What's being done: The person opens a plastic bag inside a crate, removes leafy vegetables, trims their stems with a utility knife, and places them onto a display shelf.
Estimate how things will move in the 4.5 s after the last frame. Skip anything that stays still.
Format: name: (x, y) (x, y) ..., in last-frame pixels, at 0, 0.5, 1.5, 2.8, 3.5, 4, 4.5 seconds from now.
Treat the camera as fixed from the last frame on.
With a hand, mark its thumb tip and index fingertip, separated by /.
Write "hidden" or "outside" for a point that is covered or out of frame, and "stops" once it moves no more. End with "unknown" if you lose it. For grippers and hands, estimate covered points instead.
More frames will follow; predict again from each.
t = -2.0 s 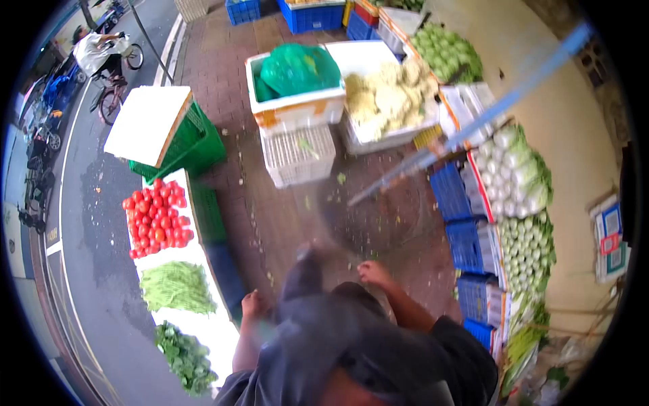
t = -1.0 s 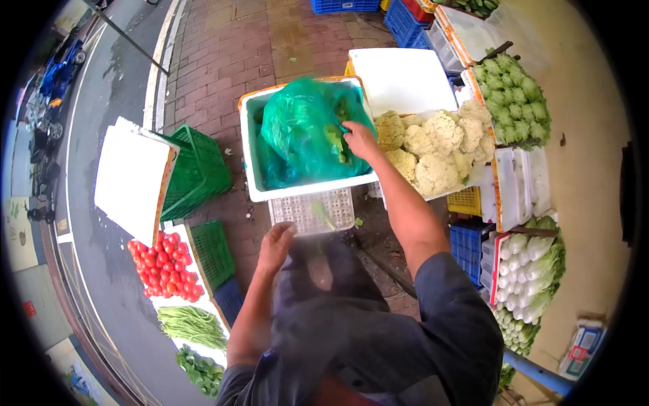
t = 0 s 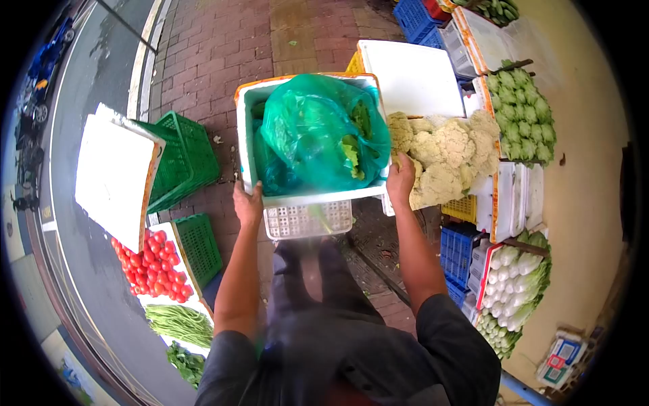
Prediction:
green plastic bag: (324, 130) (322, 127) (327, 127) (325, 127) (341, 134) (337, 143) (318, 149)
left hand: (257, 183)/(237, 180) (356, 153)/(351, 147) (349, 140)/(345, 134) (341, 141)/(337, 139) (309, 156)/(307, 152) (262, 137)/(266, 143) (300, 178)/(299, 173)
right hand: (394, 162)/(398, 153) (362, 130)/(361, 129) (357, 137)/(355, 134) (365, 151)/(365, 149) (339, 191)/(340, 186) (382, 174)/(384, 177) (306, 139)/(306, 130)

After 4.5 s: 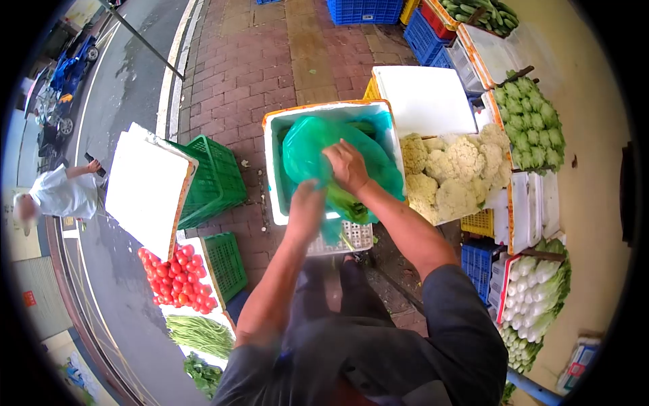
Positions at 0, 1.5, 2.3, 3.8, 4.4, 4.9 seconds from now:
white foam box with orange tape: (333, 162) (333, 162) (333, 162) (333, 164) (326, 195) (320, 237)
white perforated plastic crate: (340, 236) (340, 236) (340, 236) (340, 236) (332, 256) (335, 286)
green plastic bag: (335, 164) (375, 358) stops
head of green lettuce: hidden (363, 176) (352, 186) (342, 158) stops
left hand: (321, 192)/(320, 188) (331, 213)/(332, 208) (328, 217)/(323, 190) (286, 206)/(275, 202) (280, 239)/(272, 234) (278, 278)/(271, 274)
right hand: (326, 159)/(326, 151) (352, 179)/(367, 156) (363, 247)/(379, 216) (396, 191)/(407, 186) (393, 221)/(400, 211) (388, 254)/(394, 248)

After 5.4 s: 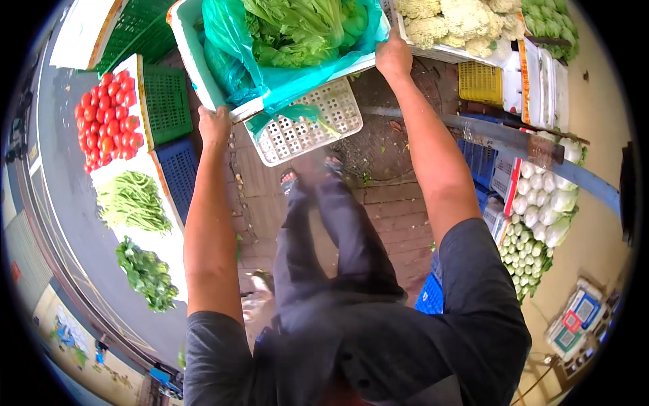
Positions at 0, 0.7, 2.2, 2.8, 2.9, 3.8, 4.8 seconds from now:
white foam box with orange tape: (281, 46) (287, 127) (343, 205) stops
white perforated plastic crate: (304, 124) (329, 174) (368, 225) stops
head of green lettuce: (298, 25) (298, 25) (298, 25) (316, 179) (313, 188) (596, 206) (562, 151)
left hand: (221, 106)/(210, 106) (257, 206)/(247, 206) (335, 280)/(323, 278) (355, 307)/(334, 306) (361, 306)/(340, 304) (428, 243)/(410, 236) (445, 206)/(425, 210)
right hand: (383, 42)/(389, 34) (384, 103)/(388, 90) (446, 224)/(455, 210) (401, 258)/(424, 235) (415, 270)/(443, 249) (601, 231)/(600, 221) (567, 156)/(563, 155)

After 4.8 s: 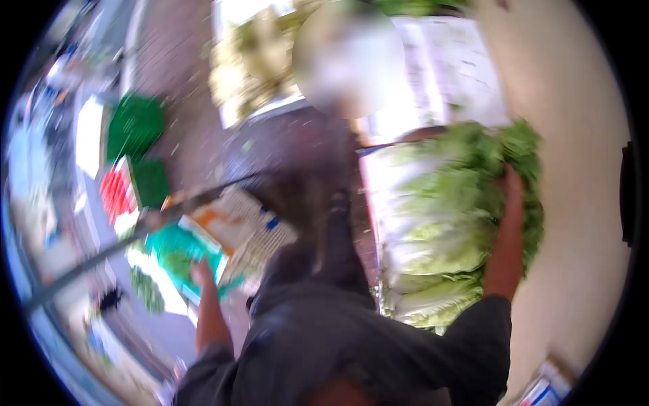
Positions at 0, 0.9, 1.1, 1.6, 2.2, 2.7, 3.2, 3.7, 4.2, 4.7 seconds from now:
head of green lettuce: hidden hidden hidden (174, 276) (178, 276) (174, 278) (164, 288) (186, 317) (188, 316) (186, 304)
small head of green lettuce: hidden hidden hidden (169, 262) (181, 250) (185, 246) (159, 261) (193, 255) (196, 259) (188, 276)
left hand: (204, 256)/(195, 258) (195, 259)/(196, 262) (195, 251)/(194, 257) (198, 257)/(196, 256) (199, 275)/(206, 282) (192, 272)/(197, 273) (176, 285)/(182, 275) (201, 316)/(204, 305) (201, 315)/(203, 304) (195, 307)/(198, 291)
right hand: (505, 159)/(501, 159) (222, 288)/(220, 273) (205, 291)/(202, 276) (178, 271)/(179, 267) (185, 258)/(180, 240) (183, 247)/(180, 236) (169, 275)/(173, 264) (202, 262)/(202, 247) (196, 261)/(200, 251) (189, 275)/(193, 269)

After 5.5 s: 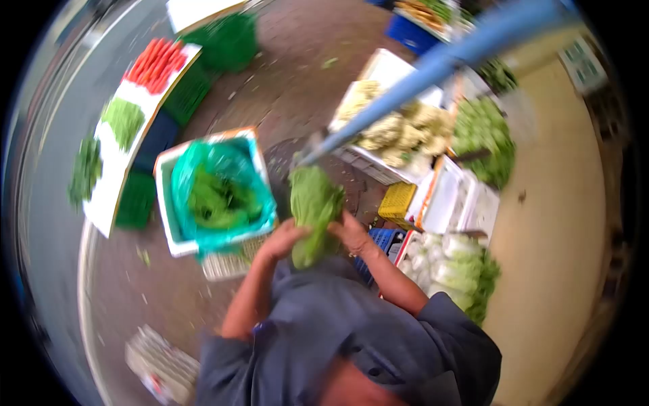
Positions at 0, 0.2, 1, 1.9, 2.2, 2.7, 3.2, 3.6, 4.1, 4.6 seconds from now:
green plastic bag: (220, 193) (220, 193) (220, 193) (220, 193) (220, 193) (220, 193) (215, 194) (223, 190) (211, 185) (192, 164)
head of green lettuce: (310, 208) (381, 214) (506, 292) (490, 277) (487, 278) hidden hidden hidden hidden hidden
small head of green lettuce: (324, 216) (377, 234) (497, 298) (484, 286) (481, 288) hidden hidden hidden hidden hidden
left hand: (308, 228)/(313, 221) (377, 231)/(375, 222) (391, 206)/(380, 207) (334, 214)/(327, 215) (332, 213)/(326, 214) (289, 215)/(292, 220) (192, 194)/(171, 191) (165, 181)/(166, 178) (151, 185)/(154, 180) (143, 178)/(146, 173)
right hand: (326, 225)/(323, 206) (387, 232)/(386, 216) (505, 300)/(502, 297) (485, 292)/(481, 296) (492, 298)/(493, 300) (384, 246)/(379, 233) (256, 204)/(257, 187) (237, 153)/(239, 152) (227, 144)/(224, 146) (189, 133)/(177, 130)

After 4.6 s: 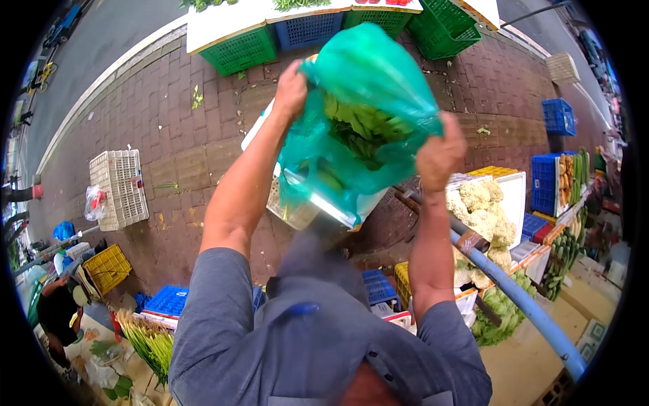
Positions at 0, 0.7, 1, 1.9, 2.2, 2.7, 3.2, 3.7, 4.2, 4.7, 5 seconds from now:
green plastic bag: (360, 112) (351, 140) (354, 152) (363, 145) (366, 145) (369, 118) (311, 75) (423, 119) (373, 274) (423, 300) (429, 333)
left hand: (307, 68)/(314, 67) (325, 86)/(309, 78) (317, 99)/(311, 101) (297, 89)/(303, 104) (286, 65)/(299, 79) (279, 31)/(294, 45) (82, 32)/(108, 11) unknown
right hand: (436, 128)/(433, 111) (336, 199)/(335, 187) (417, 148)/(421, 149) (449, 139)/(441, 140) (461, 131)/(452, 129) (475, 86)/(462, 85) (491, 60)/(474, 55) (619, 176)/(612, 153) (395, 293)/(395, 286) (408, 284)/(419, 271) (318, 397)/(300, 387)

